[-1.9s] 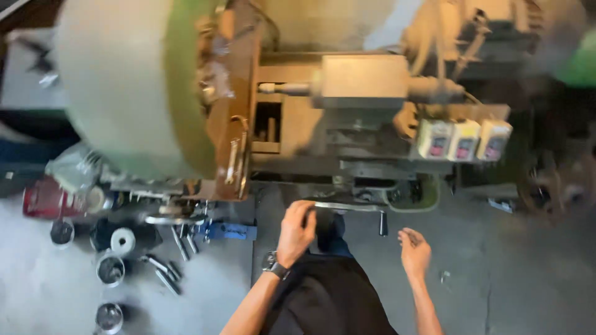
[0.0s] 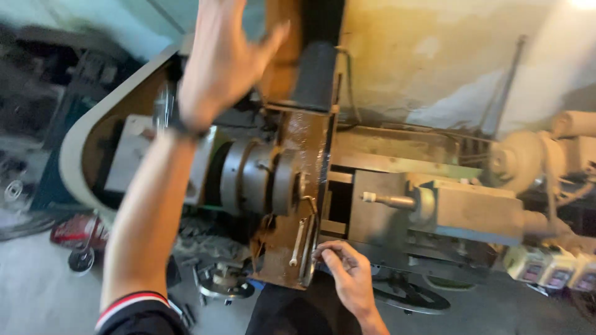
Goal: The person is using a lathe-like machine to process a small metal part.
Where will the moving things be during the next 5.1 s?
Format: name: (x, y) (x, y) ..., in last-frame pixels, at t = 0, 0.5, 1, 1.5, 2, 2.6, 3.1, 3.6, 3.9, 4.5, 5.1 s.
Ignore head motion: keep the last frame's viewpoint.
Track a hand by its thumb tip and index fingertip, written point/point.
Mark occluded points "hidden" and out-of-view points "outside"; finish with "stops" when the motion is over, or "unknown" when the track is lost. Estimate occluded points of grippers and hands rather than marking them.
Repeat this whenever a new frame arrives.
green-grey hinged chuck guard: (303, 47) (314, 70) stops
shiny steel mandrel pin: hidden (183, 175) (306, 256) (329, 184) (328, 174) (326, 176) (322, 175) stops
small metal gear: hidden hidden (316, 259) (316, 183) (316, 175) (316, 177) (315, 177) (315, 177) (315, 177) (315, 177) hidden
round lathe chuck: (263, 179) (263, 179) (263, 179) (275, 165) (275, 165) (280, 167) (275, 165) (276, 167) (275, 166) (275, 169) (273, 159)
left hand: (259, 44)/outside (202, 184)/(190, 172) (292, 265)/(307, 238) (256, 149)/(261, 138) (261, 147)/(265, 141) (262, 148)/(269, 143) (256, 160)/(251, 136) (257, 160)/(252, 138) (256, 161)/(251, 138) (254, 163)/(250, 141) (248, 161)/(240, 141)
right hand: (327, 253)/(320, 249) (296, 264)/(295, 264) (306, 264)/(308, 243) (322, 192)/(323, 180) (321, 182)/(325, 170) (322, 180)/(325, 168) (333, 132)/(302, 139) (326, 137)/(308, 147) (326, 137)/(306, 148) (326, 140)/(308, 146) (312, 255)/(329, 243)

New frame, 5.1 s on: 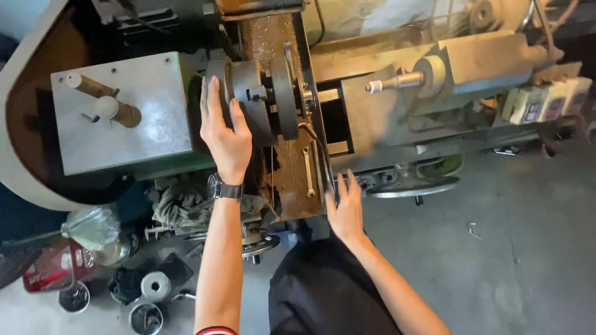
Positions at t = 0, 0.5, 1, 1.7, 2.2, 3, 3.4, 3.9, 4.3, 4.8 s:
green-grey hinged chuck guard: (261, 7) (261, 7) (261, 7) (261, 7) (261, 7) (261, 7) (261, 7) outside outside (166, 69)
shiny steel mandrel pin: (309, 96) (309, 96) (309, 96) hidden hidden (213, 111) (167, 142) (181, 150) (181, 150) hidden
bent metal chuck wrench: (322, 163) (325, 164) (329, 219) (294, 173) (301, 178) (322, 155) (337, 151) stops
left hand: (233, 102)/(215, 78) (238, 105)/(217, 80) (240, 120)/(220, 94) (316, 89)/(312, 88) (322, 94)/(318, 89) (215, 112)/(201, 97) (176, 134)/(143, 129) outside outside (270, 157)/(218, 153)
right hand: (327, 194)/(339, 176) (330, 196)/(337, 192) (327, 216)/(321, 218) (298, 177)/(289, 171) (314, 192)/(297, 194) (327, 187)/(332, 171) (351, 222)/(343, 210) (368, 188)/(364, 183) (384, 201)/(383, 196) (407, 197)/(401, 199)

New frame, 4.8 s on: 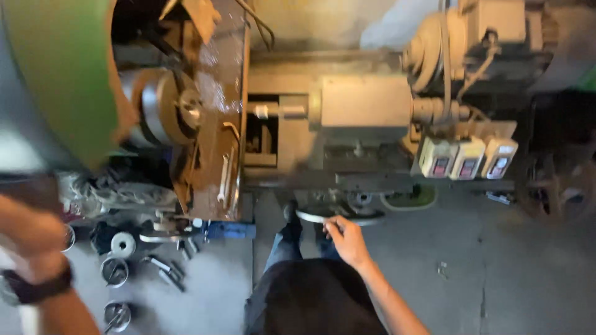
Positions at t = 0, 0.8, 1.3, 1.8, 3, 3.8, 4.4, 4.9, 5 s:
green-grey hinged chuck guard: (56, 84) (131, 111) stops
large handwheel with crank handle: (341, 215) (331, 207) (343, 205) (361, 209) (375, 230) (375, 230) (375, 230) (366, 217) (367, 219)
sliding grinding spindle carriage with motor: (365, 100) (328, 88) (342, 88) (351, 82) (341, 132) (341, 132) (341, 132) (341, 114) (342, 114)
left hand: (148, 170)/(54, 165) (325, 243)/(321, 219) (345, 240)/(344, 220) (333, 233)/(331, 217) (372, 165)/(364, 134) (374, 149)/(376, 125) (363, 151)/(368, 122) (339, 139)/(335, 93) (341, 139)/(335, 94)
right hand: (329, 226)/(325, 227) (363, 221)/(366, 218) (356, 227)/(349, 237) (388, 220)/(385, 224) (425, 158)/(448, 141) (430, 145)/(434, 136) (421, 197)/(420, 202) (379, 211)/(384, 216) (378, 212)/(383, 215)

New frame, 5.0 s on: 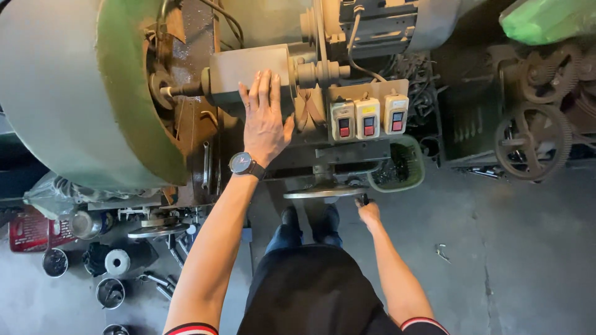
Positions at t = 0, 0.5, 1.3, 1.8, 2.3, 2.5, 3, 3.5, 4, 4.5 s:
sliding grinding spindle carriage with motor: (250, 73) (239, 70) (241, 78) (233, 72) (238, 73) (240, 74) (243, 71) (240, 74) (241, 69) (250, 62)
left hand: (291, 118)/(273, 74) (290, 120)/(280, 80) (294, 122)/(283, 80) (288, 121)/(276, 80) (289, 124)/(274, 80) (291, 124)/(276, 80) (295, 124)/(280, 82) (290, 126)/(274, 84) (292, 123)/(278, 82) (262, 172)/(254, 158)
right hand: (356, 199)/(362, 203) (303, 210)/(303, 216) (361, 202)/(364, 211) (307, 208)/(308, 214) (304, 209)/(306, 214) (348, 205)/(351, 210) (343, 203)/(345, 209) (291, 210)/(294, 218) (359, 205)/(365, 208) (212, 84)/(205, 74)

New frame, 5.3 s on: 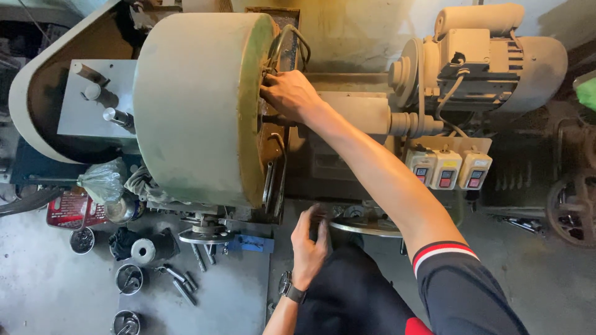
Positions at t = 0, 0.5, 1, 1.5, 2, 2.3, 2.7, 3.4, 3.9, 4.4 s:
large handwheel with crank handle: (368, 229) (368, 229) (368, 229) (357, 222) (369, 226) (371, 226) (367, 225) (373, 228) stops
sliding grinding spindle carriage with motor: (354, 114) (354, 114) (354, 114) (350, 125) (344, 128) (341, 129) (348, 131) stops
left hand: (323, 221)/(319, 207) (338, 221)/(335, 206) (377, 207)/(386, 189) (361, 167)/(357, 130) (358, 170)/(358, 132) (358, 170)/(358, 131) (365, 172)/(364, 132) (362, 174)/(361, 133) (367, 172)/(362, 132) (367, 171)/(363, 131)
right hand: (271, 100)/(262, 87) (296, 109)/(293, 96) (421, 229)/(422, 229) (390, 233)/(390, 241) (323, 234)/(322, 240) (353, 242)/(352, 247) (398, 240)/(400, 246) (326, 236)/(326, 244) (398, 242)/(400, 249) (359, 240)/(358, 246)

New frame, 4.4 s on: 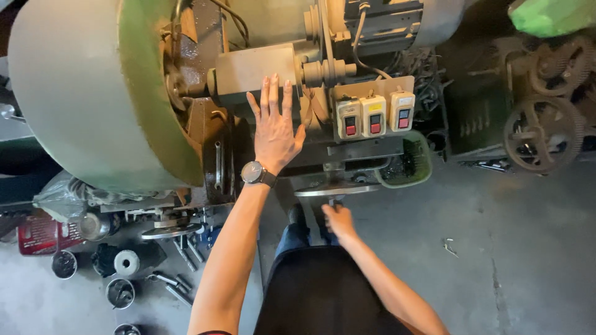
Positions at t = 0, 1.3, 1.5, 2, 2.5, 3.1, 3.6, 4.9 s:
sliding grinding spindle carriage with motor: (256, 72) (261, 78) (257, 80) (253, 82) (251, 78) (253, 79) (260, 78) (270, 77)
right hand: (325, 205)/(327, 212) (334, 206)/(334, 213) (300, 207)/(302, 215) (354, 205)/(358, 212) (359, 206)/(362, 214) (307, 211)/(310, 218) (368, 204)/(373, 211) (379, 199)/(385, 199)

